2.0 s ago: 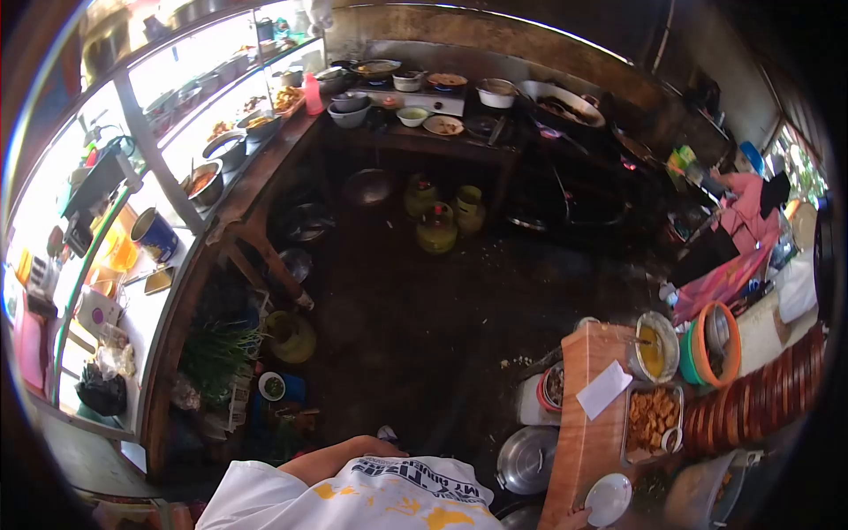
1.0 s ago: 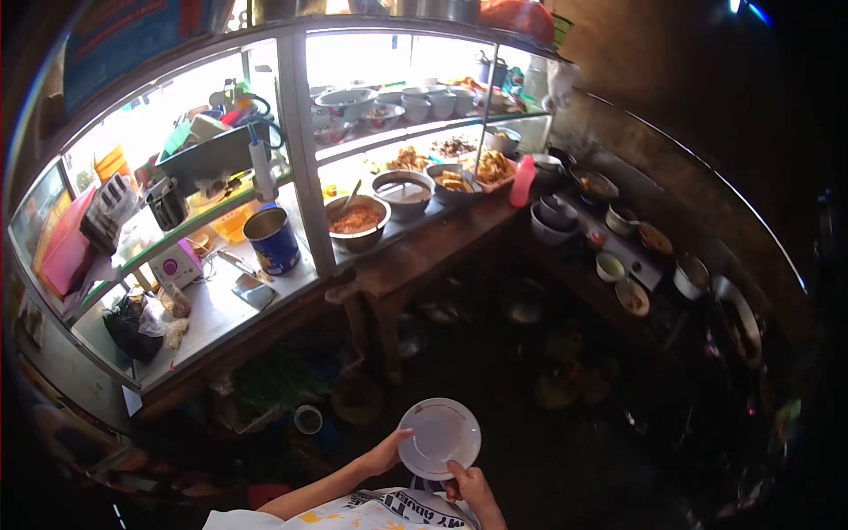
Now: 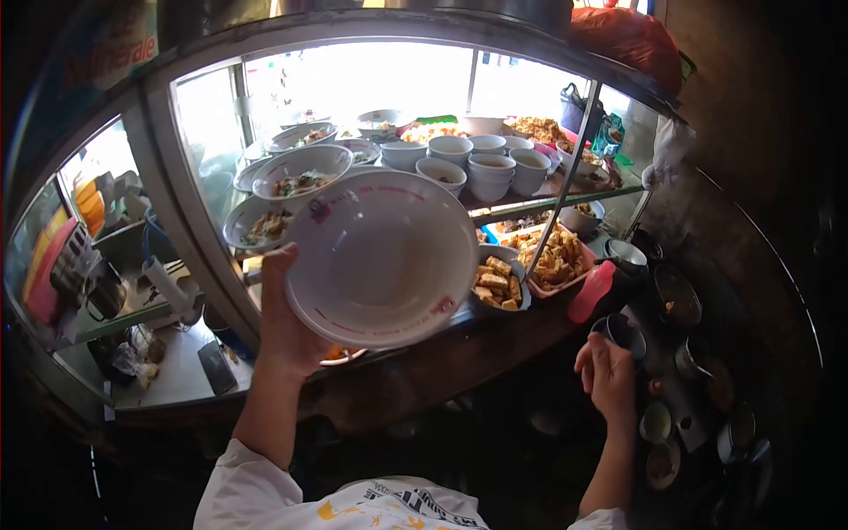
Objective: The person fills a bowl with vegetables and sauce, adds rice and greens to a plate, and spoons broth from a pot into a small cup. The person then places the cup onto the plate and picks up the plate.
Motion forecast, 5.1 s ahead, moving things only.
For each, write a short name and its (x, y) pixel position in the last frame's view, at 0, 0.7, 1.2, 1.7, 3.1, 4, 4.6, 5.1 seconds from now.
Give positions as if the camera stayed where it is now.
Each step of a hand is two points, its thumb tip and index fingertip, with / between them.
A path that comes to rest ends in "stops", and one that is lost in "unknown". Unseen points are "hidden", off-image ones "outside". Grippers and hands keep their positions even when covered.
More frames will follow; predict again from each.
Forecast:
white bowl with red print: (380, 258) (409, 92) (409, 101) (405, 102) (450, 93) (461, 102) (450, 111) (456, 107)
left hand: (280, 246)/(331, 235) (380, 74)/(396, 88) (373, 74)/(395, 92) (367, 69)/(389, 91) (426, 71)/(433, 81) (447, 79)/(451, 91) (432, 81)/(434, 97) (439, 79)/(442, 96)
right hand: (595, 333)/(580, 366) (461, 114)/(456, 116) (458, 142)/(453, 143) (487, 114)/(483, 114) (492, 116)/(491, 112) (494, 106)/(488, 103) (480, 125)/(481, 122) (489, 120)/(482, 118)

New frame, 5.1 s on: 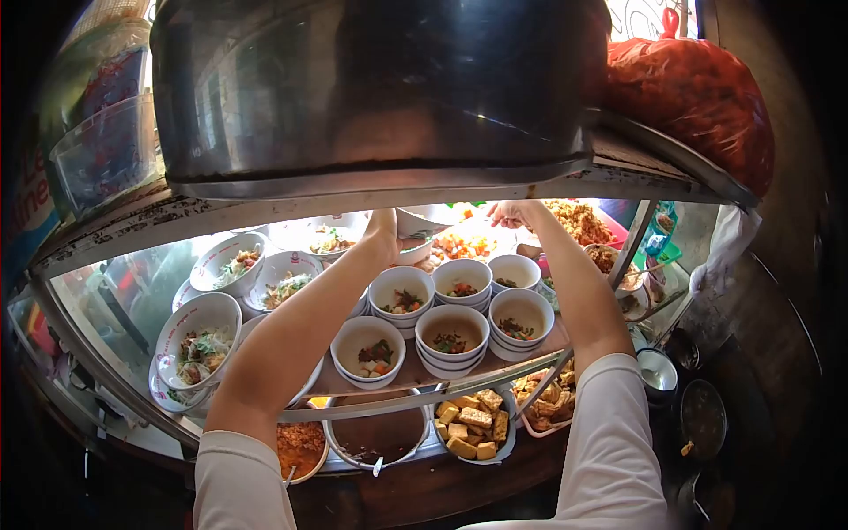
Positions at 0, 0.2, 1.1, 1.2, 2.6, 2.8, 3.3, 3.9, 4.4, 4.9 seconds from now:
white bowl with red print: (424, 223) (429, 221) (425, 218) (425, 217) (428, 219) (431, 229) (419, 236) (364, 226) (343, 239) (343, 252)
left hand: (394, 182)/(409, 200) (402, 180)/(419, 197) (392, 182)/(407, 196) (392, 182)/(409, 197) (390, 185)/(406, 197) (389, 195)/(412, 206) (389, 192)/(412, 199) (310, 185)/(343, 193) (298, 232)/(332, 230) (301, 254)/(336, 248)
right hand: (492, 219)/(484, 214) (504, 185)/(497, 179) (485, 230)/(477, 228) (492, 216)/(484, 214) (498, 185)/(493, 187) (511, 172)/(507, 173) (512, 199)/(509, 199) (424, 227)/(418, 226) (419, 220)/(414, 217) (439, 148)/(441, 136)

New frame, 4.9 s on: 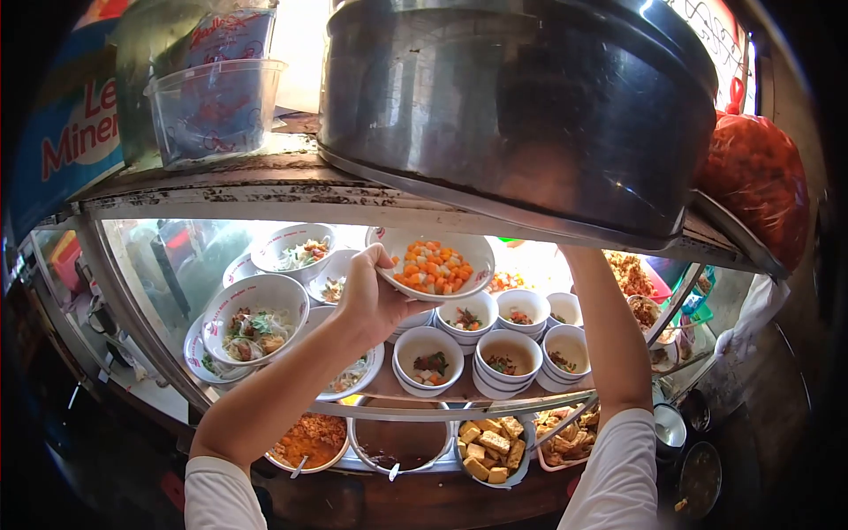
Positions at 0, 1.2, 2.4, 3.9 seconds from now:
white bowl with red print: (431, 264) (377, 449) outside (132, 435)
left hand: (393, 258)/(422, 258) (305, 464)/(345, 428) outside (117, 435)/(127, 433)
right hand: (524, 183)/(526, 171) (400, 481)/(368, 475) (179, 527)/(172, 521) (148, 352)/(156, 344)

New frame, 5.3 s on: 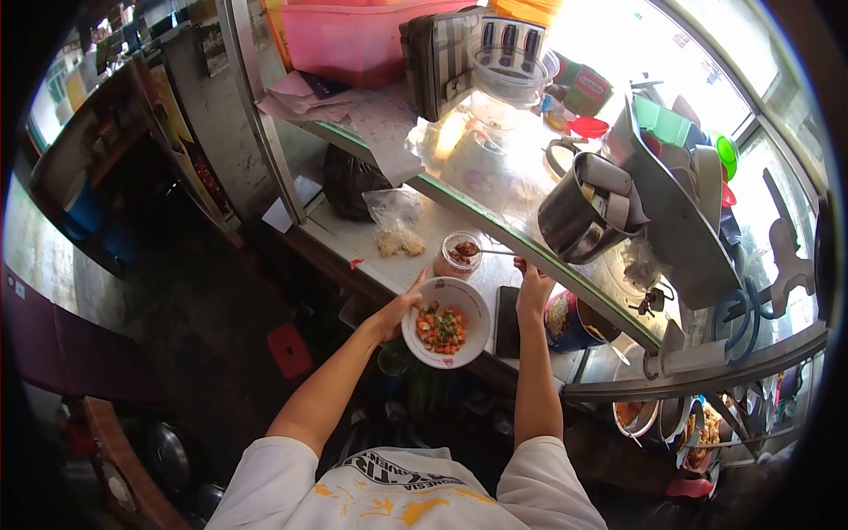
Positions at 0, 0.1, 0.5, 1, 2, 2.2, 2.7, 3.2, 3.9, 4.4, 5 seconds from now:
white bowl with red print: (445, 322) (442, 321) (439, 317) (443, 315) (280, 437) (225, 476) (154, 516) (133, 522) (144, 519) (137, 519) (137, 519)
metal sauce spoon: (490, 252) (494, 252) (482, 308) (487, 305) hidden hidden hidden hidden hidden hidden hidden
left hand: (422, 304)/(424, 272) (419, 304)/(421, 272) (412, 305)/(419, 282) (414, 303)/(425, 294) (254, 452)/(266, 436) (211, 496)/(219, 480) outside/(165, 526) outside (152, 527)/(158, 529) unknown
right hand: (530, 254)/(529, 250) (537, 256)/(535, 252) (522, 296)/(517, 291) (520, 302)/(517, 295) (436, 240)/(458, 220) (388, 271)/(405, 246) (208, 373)/(203, 355) (139, 395)/(131, 382) (83, 457)/(80, 456) unknown

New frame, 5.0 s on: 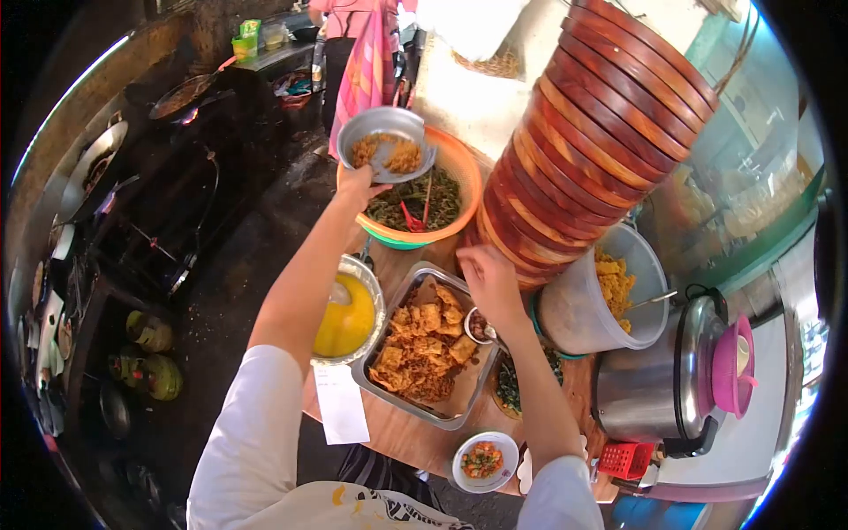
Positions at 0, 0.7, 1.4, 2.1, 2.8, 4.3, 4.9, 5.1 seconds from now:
metal bowl of orange-brown topping: (386, 146) (155, 325) (232, 444) (281, 455) (295, 454) (432, 481) stops
metal tongs with red handles: (420, 208) (403, 180) (421, 190) (444, 203) (444, 197) (601, 468) (614, 469) (611, 470)
left hand: (370, 168)/(369, 158) (152, 368)/(152, 356) (238, 481)/(228, 466) (270, 490)/(265, 476) (280, 490)/(272, 470) (413, 519)/(408, 498) stops
right hand: (466, 262)/(463, 256) (412, 196)/(436, 194) (438, 178)/(448, 173) (463, 197)/(469, 189) (471, 206)/(476, 198) (606, 480)/(613, 475) (621, 481)/(626, 474) (619, 481)/(623, 474)

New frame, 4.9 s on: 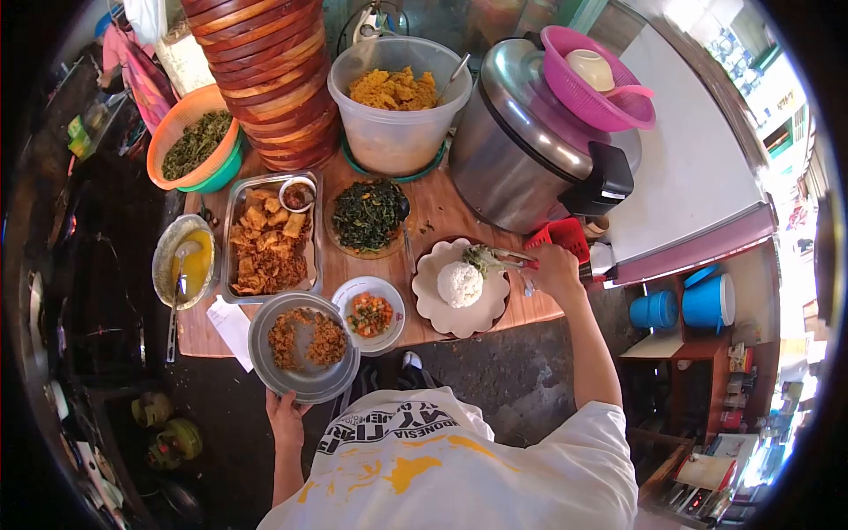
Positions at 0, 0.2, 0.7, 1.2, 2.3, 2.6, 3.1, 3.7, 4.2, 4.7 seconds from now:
metal bowl of orange-brown topping: (303, 347) (304, 346) (302, 344) (273, 364) (233, 380) (240, 373) (276, 377) (290, 339) (372, 322) (403, 309)
metal tongs with red handles: (506, 258) (507, 263) (517, 269) (393, 142) (185, 116) (187, 123) (199, 134) (454, 178) (503, 272) (510, 278)
left hand: (291, 389)/(281, 371) (291, 389)/(282, 370) (289, 387)/(280, 368) (273, 410)/(261, 393) (231, 413)/(231, 404) (238, 411)/(235, 399) (276, 419)/(266, 404) (283, 386)/(274, 369) (352, 371)/(344, 349) (382, 355)/(371, 332)
right hand: (523, 269)/(529, 260) (526, 271)/(528, 262) (535, 277)/(540, 274) (418, 167)/(426, 147) (197, 113)/(202, 109) (202, 125)/(206, 116) (211, 136)/(218, 127) (479, 204)/(480, 180) (520, 288)/(523, 283) (523, 294)/(527, 281)

